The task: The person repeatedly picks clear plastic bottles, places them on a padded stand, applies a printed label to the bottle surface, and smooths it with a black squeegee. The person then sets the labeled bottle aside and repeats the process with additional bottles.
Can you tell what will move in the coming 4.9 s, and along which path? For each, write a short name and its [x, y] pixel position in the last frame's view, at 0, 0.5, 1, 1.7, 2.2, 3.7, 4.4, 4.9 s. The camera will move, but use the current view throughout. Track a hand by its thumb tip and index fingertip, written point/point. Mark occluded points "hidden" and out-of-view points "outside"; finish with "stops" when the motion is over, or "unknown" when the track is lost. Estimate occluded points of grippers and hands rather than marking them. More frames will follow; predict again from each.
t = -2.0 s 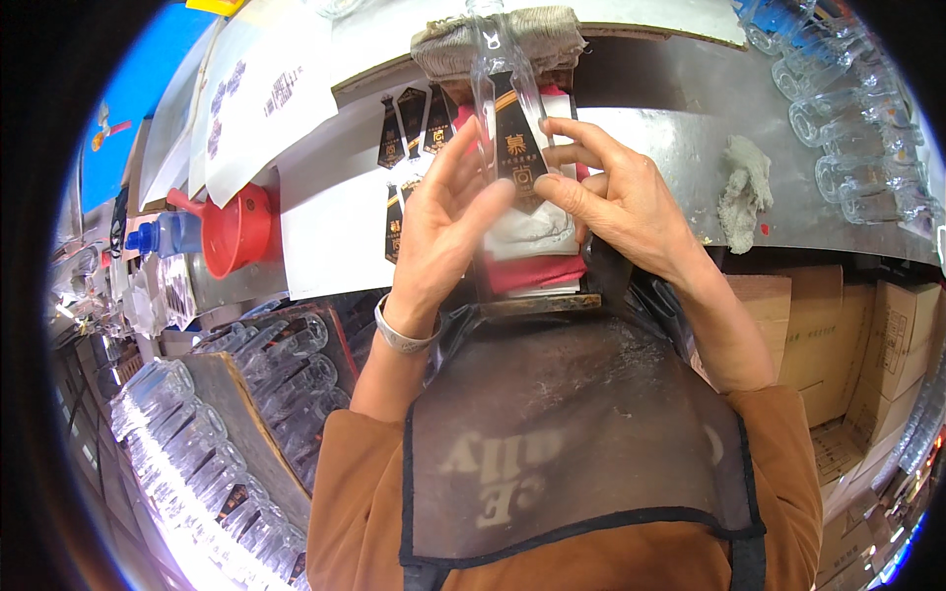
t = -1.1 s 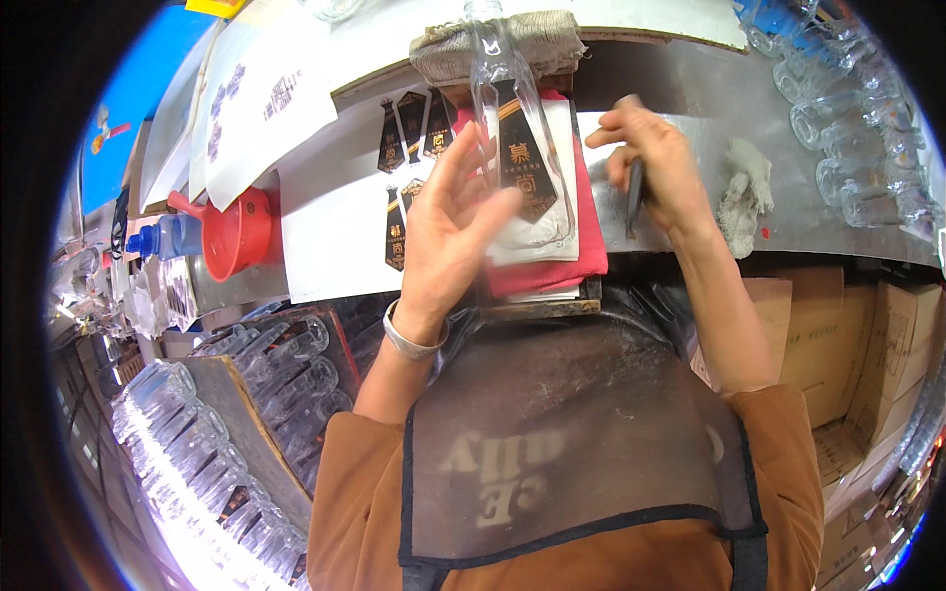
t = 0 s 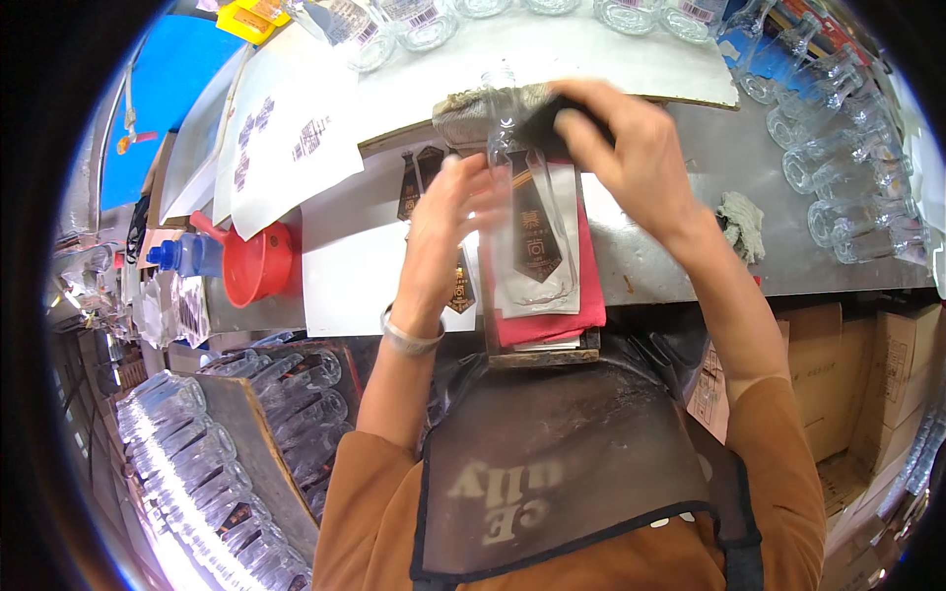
clear bottle: [526, 207] [520, 203] [525, 209] [526, 213] [531, 206] [530, 209] [543, 193] [548, 185]
black squeegee: [550, 127] [595, 222] [581, 214] [517, 102] [577, 138] [538, 168] [631, 344] [658, 306]
black and gold tie-shaped label: [532, 229] [522, 228] [530, 227] [531, 225] [541, 218] [540, 227] [548, 204] [551, 199]
left hand: [452, 162]/[479, 162] [483, 122]/[539, 155] [491, 137]/[536, 154] [437, 167]/[471, 157] [553, 303]/[472, 197] [548, 303]/[459, 206] [558, 298]/[505, 213] [272, 157]/[245, 169]
right hand: [574, 133]/[553, 101] [546, 134]/[548, 165] [508, 131]/[548, 170] [532, 116]/[496, 88] [558, 175]/[536, 150] [567, 208]/[545, 187] [590, 266]/[591, 225] [630, 230]/[632, 210]

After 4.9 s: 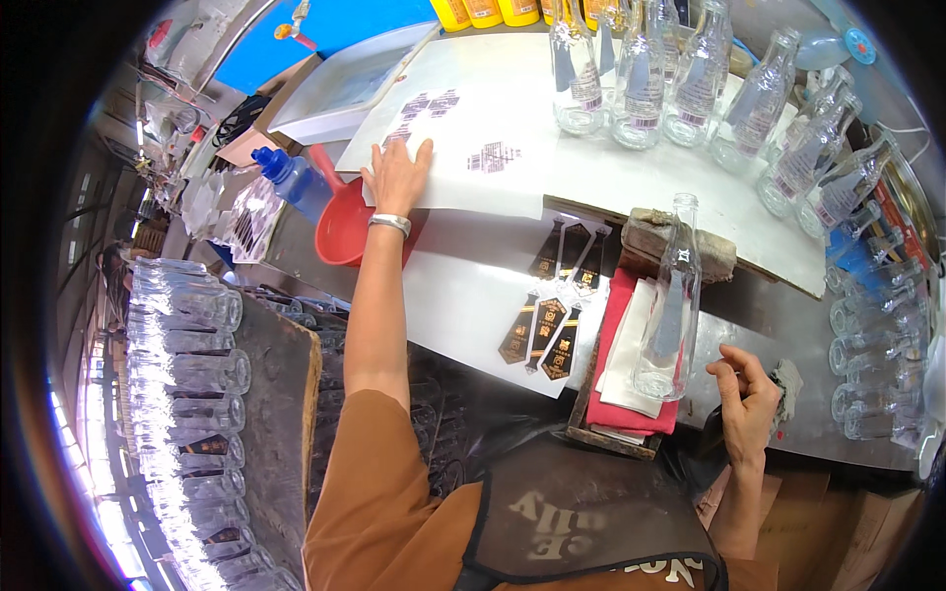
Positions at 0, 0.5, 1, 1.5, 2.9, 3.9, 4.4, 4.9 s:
clear bottle: [673, 307] [673, 307] [661, 305] [660, 300] [662, 306] [664, 331] [672, 325] [663, 321]
black squeegee: [714, 431] [711, 437] hidden hidden [689, 403] [664, 299] [676, 313] [681, 341]
clear barcode label: [396, 139] [437, 176] [550, 234] [674, 341] [669, 330] [672, 342] [672, 344] [664, 329]
left hand: [432, 145]/[396, 139] [456, 203]/[437, 167] [546, 267]/[548, 228] [647, 367]/[676, 324] [649, 342]/[665, 291] [656, 399]/[625, 285] [654, 399]/[612, 284] [627, 391]/[622, 296]
right hand: [718, 367]/[723, 352] [715, 372]/[722, 352] [654, 395]/[686, 342] [653, 393]/[688, 333] [677, 334]/[676, 309] [681, 283]/[681, 259] [683, 330]/[684, 318] [708, 344]/[708, 326]

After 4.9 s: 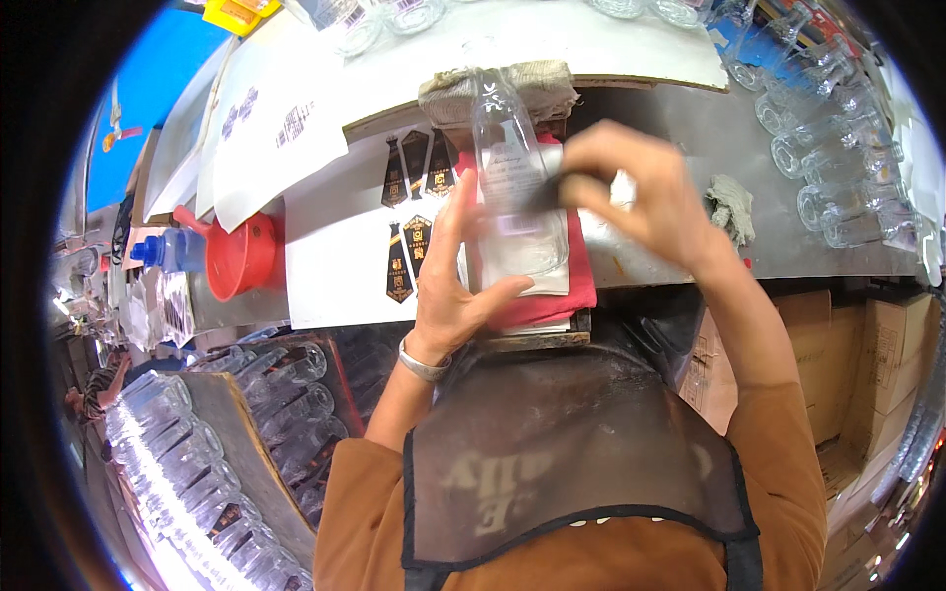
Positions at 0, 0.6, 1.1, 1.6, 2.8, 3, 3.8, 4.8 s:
clear bottle: [513, 185] [517, 181] [569, 207] outside [513, 180] [517, 181] [517, 166] [524, 175]
black squeegee: [544, 197] [534, 289] [646, 233] outside [616, 256] [603, 294] [597, 319] [624, 342]
clear barcode label: [516, 192] [527, 193] [561, 254] [660, 9] [671, 7] stops
clear bottle: [819, 148] [819, 148] hidden hidden [513, 180] [517, 181] [520, 165] [538, 169]
black and gold tie-shaped label: [398, 267] [398, 267] [398, 267] [398, 267] [398, 267] [398, 267] [398, 267] [361, 282]
left hand: [525, 278]/[464, 179] [461, 212]/[430, 148] [541, 236]/[508, 145] [530, 225]/[506, 146] [501, 168]/[478, 132] [507, 194]/[461, 143] [511, 193]/[476, 146] [378, 325]/[360, 289]
right hand: [583, 187]/[569, 165] [558, 261]/[536, 239] [573, 136]/[571, 102] outside [560, 175]/[562, 143] [555, 214]/[549, 183] [551, 249]/[557, 195] [572, 278]/[575, 191]

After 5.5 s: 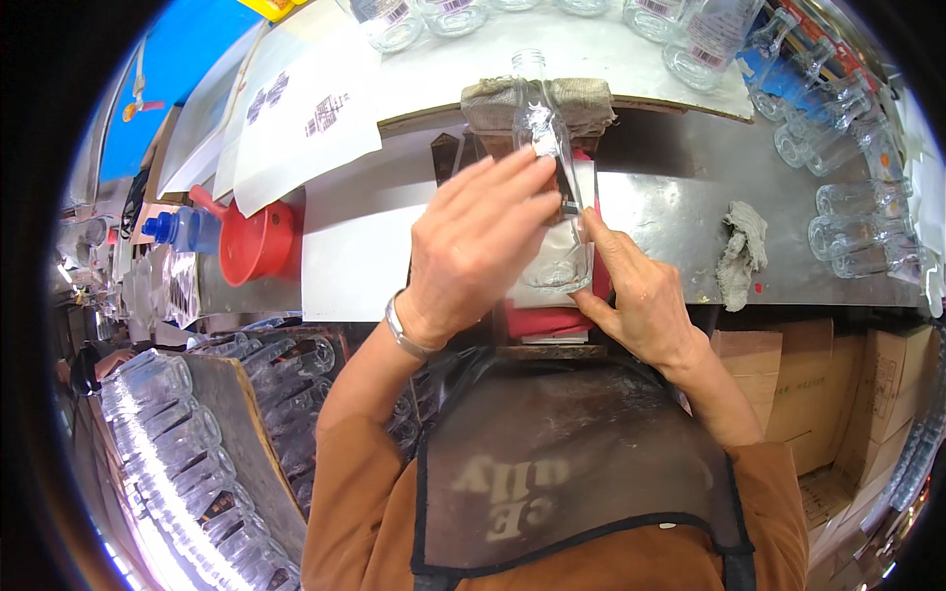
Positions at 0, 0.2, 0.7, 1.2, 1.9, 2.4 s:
black squeegee: [626, 333] [622, 325] [610, 305] [617, 304] [614, 318] [631, 294]
black and gold tie-shaped label: [559, 185] [555, 202] [560, 212] [560, 212] [555, 203] [555, 202]
left hand: [532, 215]/[548, 195] [550, 265]/[553, 242] [547, 198]/[550, 136] [546, 201]/[527, 126] [551, 241]/[508, 160] [554, 241]/[506, 160]
right hand: [587, 292]/[591, 207] [589, 291]/[594, 208] [567, 226]/[581, 178] [575, 222]/[584, 178] [573, 237]/[579, 197] [606, 205]/[593, 195]

